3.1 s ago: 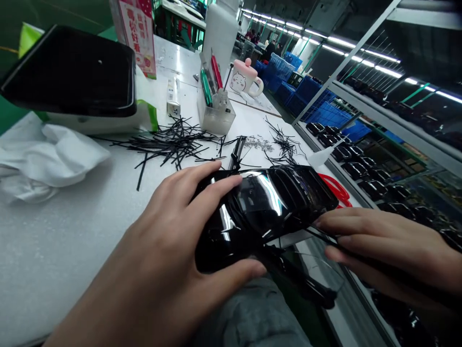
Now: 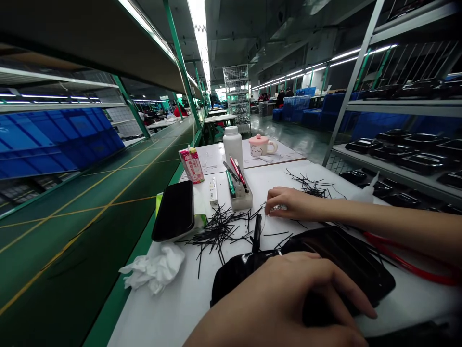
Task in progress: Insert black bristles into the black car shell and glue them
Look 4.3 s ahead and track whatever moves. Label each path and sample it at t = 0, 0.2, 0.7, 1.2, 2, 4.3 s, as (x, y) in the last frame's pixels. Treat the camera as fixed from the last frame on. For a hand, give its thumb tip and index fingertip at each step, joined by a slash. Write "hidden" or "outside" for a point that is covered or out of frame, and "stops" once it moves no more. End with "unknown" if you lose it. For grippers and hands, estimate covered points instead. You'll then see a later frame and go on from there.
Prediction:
black car shell: (310, 260) (310, 266) (321, 283) (321, 283) (321, 283) (318, 276)
black bristle: hidden hidden (355, 251) (347, 266) (342, 261) hidden
left hand: outside/(386, 331) outside/(363, 302) (340, 255)/(323, 235) (348, 268)/(331, 240) (339, 264)/(335, 244) (343, 301)/(341, 271)
right hand: (269, 214)/(269, 215) (265, 217)/(267, 216) (323, 215)/(324, 227) (339, 253)/(338, 266) (340, 265)/(341, 269) (363, 325)/(346, 273)

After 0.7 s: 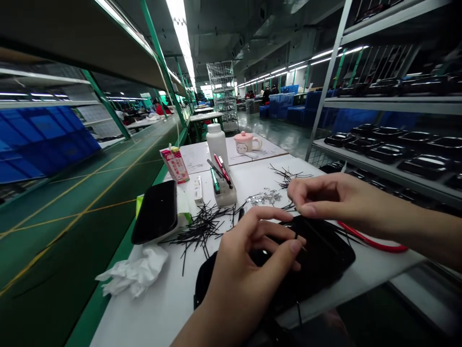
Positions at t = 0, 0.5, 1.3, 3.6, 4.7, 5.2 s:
black bristle: (318, 234) (308, 248) (305, 244) hidden (364, 328) (383, 337)
left hand: (304, 239)/(291, 223) (310, 249)/(296, 226) (304, 247)/(299, 229) (310, 280)/(310, 253) (316, 284)/(324, 234) (318, 290)/(336, 252)
right hand: (291, 205)/(295, 216) (300, 236)/(302, 249) (301, 247)/(305, 251) (322, 297)/(311, 255) (331, 299)/(317, 290) (331, 303)/(323, 302)

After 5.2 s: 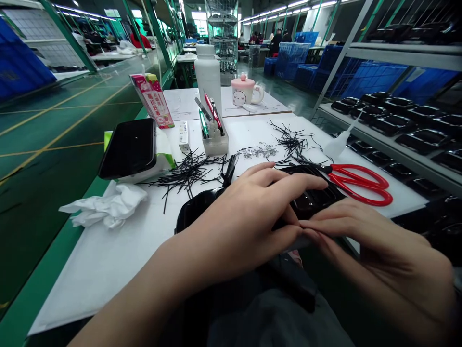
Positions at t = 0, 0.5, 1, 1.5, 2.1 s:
black car shell: (278, 204) (276, 204) (274, 204) (273, 213) (273, 213)
black bristle: (355, 262) (374, 269) (352, 254) (340, 270) hidden
left hand: (301, 226)/(329, 192) (274, 213)/(306, 180) (278, 214)/(305, 190) (256, 165)/(282, 140) (259, 163)/(283, 145)
right hand: (307, 238)/(303, 236) (301, 246)/(304, 256) (292, 245)/(290, 257) (285, 247)/(277, 243) (282, 258)/(265, 244)

